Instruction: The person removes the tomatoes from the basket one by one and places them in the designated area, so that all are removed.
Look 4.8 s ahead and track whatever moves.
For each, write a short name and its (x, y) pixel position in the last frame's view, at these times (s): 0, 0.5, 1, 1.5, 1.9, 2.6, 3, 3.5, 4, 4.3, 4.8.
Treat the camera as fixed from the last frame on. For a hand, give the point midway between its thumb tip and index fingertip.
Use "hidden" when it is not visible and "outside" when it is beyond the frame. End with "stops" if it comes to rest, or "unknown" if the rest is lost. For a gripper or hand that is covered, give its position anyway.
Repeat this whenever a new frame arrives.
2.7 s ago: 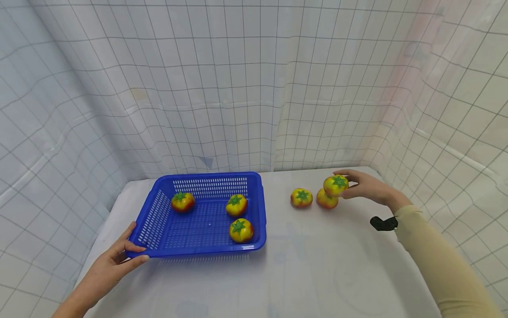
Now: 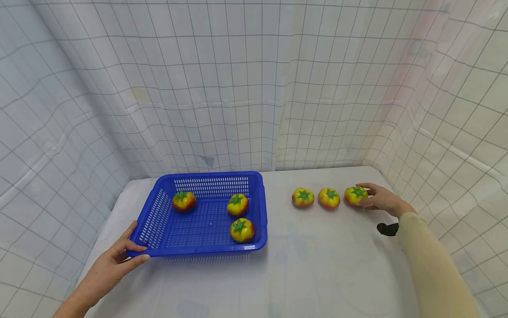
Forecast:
right hand: (348, 195) (347, 195) (347, 195) (346, 196) (346, 195) (348, 195) (354, 191) (357, 180) (342, 170) (330, 170) (305, 172)

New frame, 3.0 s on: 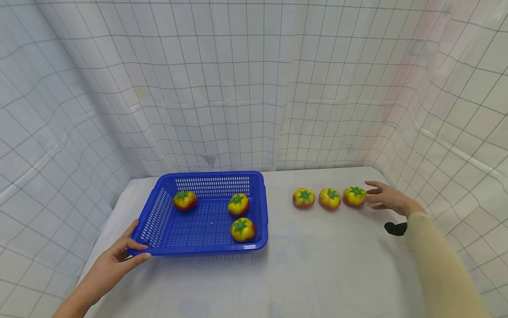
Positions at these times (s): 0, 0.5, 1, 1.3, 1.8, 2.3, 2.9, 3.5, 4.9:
right hand: (355, 191) (358, 181) (343, 170) (331, 170) (306, 172) (279, 174) (250, 177) (232, 183) (230, 200)

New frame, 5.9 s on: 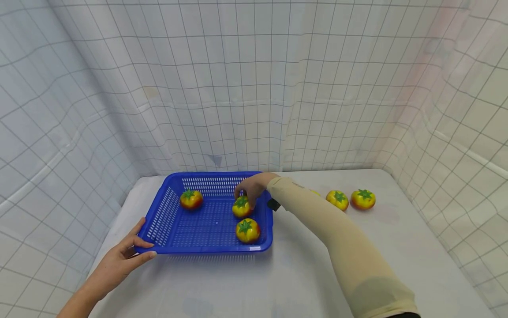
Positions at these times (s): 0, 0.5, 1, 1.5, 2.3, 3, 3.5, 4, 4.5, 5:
yellow-red tomato with green stem: (243, 207) (240, 202) (244, 191) (265, 179) (301, 191) (314, 204) (313, 219) (313, 224) stops
right hand: (235, 204) (233, 201) (237, 189) (258, 178) (293, 189) (308, 204) (307, 217) (308, 222) stops

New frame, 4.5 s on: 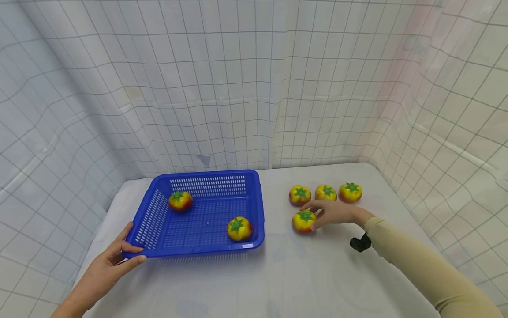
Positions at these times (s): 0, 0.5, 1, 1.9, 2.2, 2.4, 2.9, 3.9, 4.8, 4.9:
right hand: (299, 219) (299, 219) (299, 219) (299, 219) (299, 219) (302, 217) (305, 208) (251, 187) (201, 190) (197, 191)

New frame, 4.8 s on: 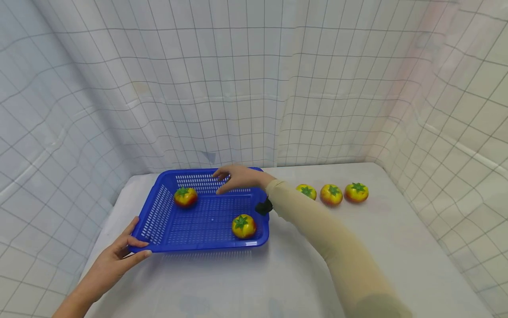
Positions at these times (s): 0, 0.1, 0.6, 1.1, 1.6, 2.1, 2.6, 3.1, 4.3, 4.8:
right hand: (206, 186) (203, 187) (190, 190) (188, 195) (185, 195) (183, 195) (181, 196) (179, 197) (174, 202) (181, 197)

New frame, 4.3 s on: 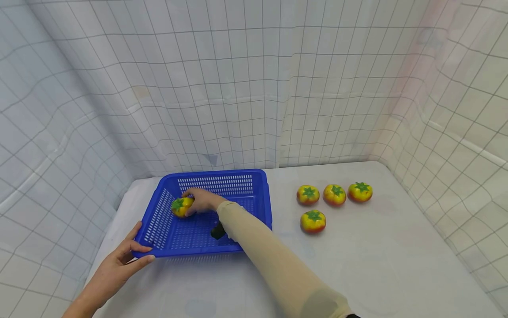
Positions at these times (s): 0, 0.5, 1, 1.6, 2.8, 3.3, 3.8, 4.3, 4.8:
yellow-red tomato with green stem: (183, 207) (189, 200) (197, 190) (219, 183) (274, 180) (297, 180) (315, 185) (329, 193) (337, 202)
right hand: (176, 206) (183, 200) (191, 190) (213, 183) (267, 179) (292, 180) (311, 185) (324, 193) (333, 201)

